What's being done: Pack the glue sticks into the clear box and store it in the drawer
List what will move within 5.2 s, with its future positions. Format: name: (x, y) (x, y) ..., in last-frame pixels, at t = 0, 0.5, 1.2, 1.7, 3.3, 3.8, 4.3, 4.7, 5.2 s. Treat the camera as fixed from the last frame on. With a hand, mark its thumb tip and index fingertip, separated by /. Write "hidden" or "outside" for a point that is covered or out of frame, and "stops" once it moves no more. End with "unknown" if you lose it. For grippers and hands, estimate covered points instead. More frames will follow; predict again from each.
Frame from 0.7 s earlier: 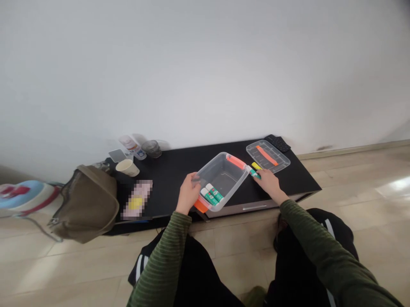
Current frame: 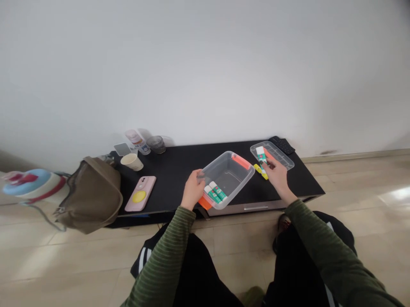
clear plastic box with orange latches: (226, 179) (225, 178) (229, 178) (229, 176) (231, 177) (233, 175) (237, 173) stops
clear lid with orange handle: (274, 155) (274, 155) (274, 155) (274, 155) (274, 155) (271, 154) (273, 151) (288, 143) (253, 162)
green and white glue stick: (262, 156) (222, 178) (224, 183) (248, 176) stops
yellow glue stick: (261, 171) (261, 171) (261, 171) (262, 175) (236, 175) (255, 170) stops
left hand: (202, 183)/(203, 171) (203, 181)/(205, 170) (205, 179)/(207, 169) (207, 176)/(205, 166) (208, 174)/(208, 165) (210, 169)/(208, 166) (215, 161)/(213, 162) (214, 164)/(211, 165) (214, 165)/(215, 164)
right hand: (263, 163)/(263, 161) (226, 181)/(230, 180) (227, 188)/(227, 185) (261, 165)/(261, 164) (238, 180)/(240, 176) (269, 163)/(269, 157) (276, 164)/(273, 164) (331, 145)/(321, 146) (276, 149)/(273, 152)

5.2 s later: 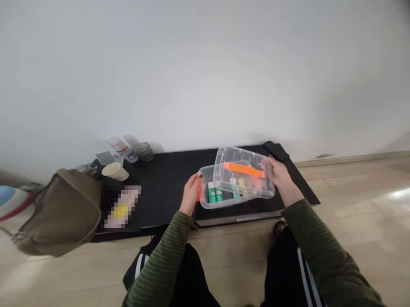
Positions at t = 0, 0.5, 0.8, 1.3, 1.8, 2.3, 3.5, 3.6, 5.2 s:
clear lid with orange handle: (244, 171) (234, 180) (232, 181) stops
left hand: (202, 176)/(204, 174) (206, 176)/(205, 171) (208, 177)/(207, 172) (208, 176)/(206, 172) (207, 181)/(211, 180) (209, 181)/(208, 181) (208, 181)/(205, 176) (208, 181)/(204, 176) (208, 185)/(206, 184)
right hand: (268, 157)/(265, 160) (251, 155)/(249, 162) (249, 159)/(248, 164) (250, 159)/(247, 164) (253, 170)/(251, 178) (253, 177)/(255, 177) (255, 177)/(254, 169) (254, 177)/(254, 170) (247, 227)/(251, 230)

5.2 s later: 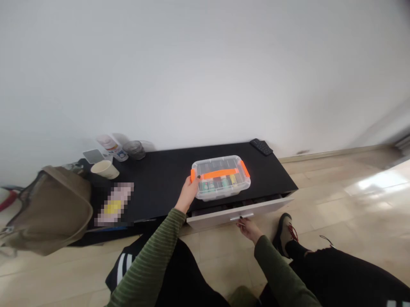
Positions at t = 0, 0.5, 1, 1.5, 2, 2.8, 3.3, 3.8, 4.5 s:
clear plastic box with orange latches: (220, 179) (221, 182) (221, 184) (232, 209) (240, 242) (226, 228) (223, 219) (217, 211) (217, 211)
clear lid with orange handle: (220, 174) (221, 177) (221, 179) (232, 204) (240, 240) (226, 226) (223, 217) (217, 209) (217, 209)
white drawer with metal handle: (242, 215) (249, 242) (252, 255) (252, 255) (252, 255) (252, 255) (252, 255) (252, 251) (245, 220)
left hand: (201, 176)/(199, 177) (200, 178)/(198, 178) (200, 181)/(198, 180) (205, 199)/(204, 195) (212, 240)/(209, 226) (207, 233)/(206, 228) (213, 240)/(218, 234) unknown
right hand: (238, 217)/(241, 220) (244, 244)/(247, 245) (240, 272)/(243, 280) (262, 197)/(253, 193) unknown

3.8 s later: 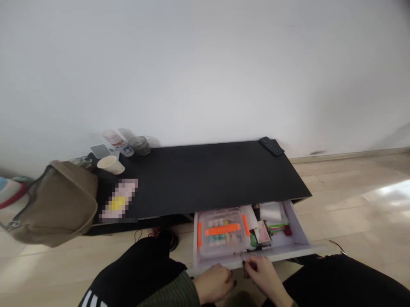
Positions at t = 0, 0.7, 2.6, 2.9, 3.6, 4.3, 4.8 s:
clear plastic box with orange latches: (223, 233) (223, 233) (223, 233) (223, 233) (223, 233) (222, 247) hidden
clear lid with orange handle: (223, 229) (223, 229) (223, 229) (223, 229) (223, 229) (223, 245) hidden
white drawer with metal handle: (256, 259) (251, 225) (244, 211) (244, 210) (249, 227) (258, 259) (250, 256)
right hand: (246, 266)/(246, 276) (241, 227)/(240, 234) (240, 221)/(242, 221) (242, 212)/(246, 214) (245, 233)/(244, 237) (243, 231)/(246, 227) (297, 235)/(302, 222)

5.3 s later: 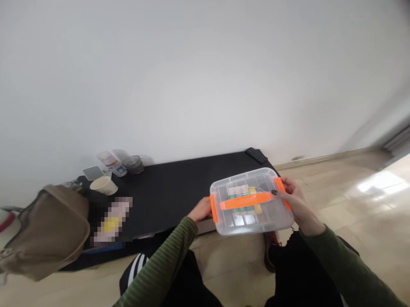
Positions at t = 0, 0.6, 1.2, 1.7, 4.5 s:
clear plastic box with orange latches: (250, 203) (218, 182) (219, 182) (217, 182) (206, 176)
clear lid with orange handle: (249, 200) (218, 179) (219, 179) (217, 179) (247, 166)
white drawer with metal handle: (208, 227) (238, 218) stops
left hand: (216, 195)/(217, 200) (194, 177)/(192, 188) (190, 178)/(192, 192) (188, 180)/(192, 191) (198, 185)/(199, 190)
right hand: (272, 192)/(276, 185) (236, 172)/(238, 173) (237, 170)/(237, 176) (236, 170)/(233, 169) (209, 186)/(209, 183)

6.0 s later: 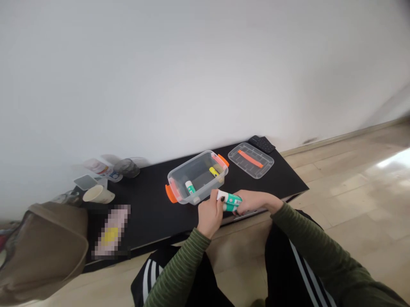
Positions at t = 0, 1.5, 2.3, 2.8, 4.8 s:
green and white glue stick: (229, 206) (232, 195) (236, 178) (237, 178) (232, 182)
green and white glue stick: (230, 198) (248, 173) (239, 174) (241, 174) (235, 177)
left hand: (221, 197)/(222, 196) (233, 197)/(227, 197) (232, 193)/(230, 187) (237, 191)/(235, 180) (204, 202)/(207, 206)
right hand: (241, 214)/(235, 213) (252, 182)/(252, 177) (237, 183)/(242, 173) (244, 186)/(242, 171) (192, 203)/(197, 198)

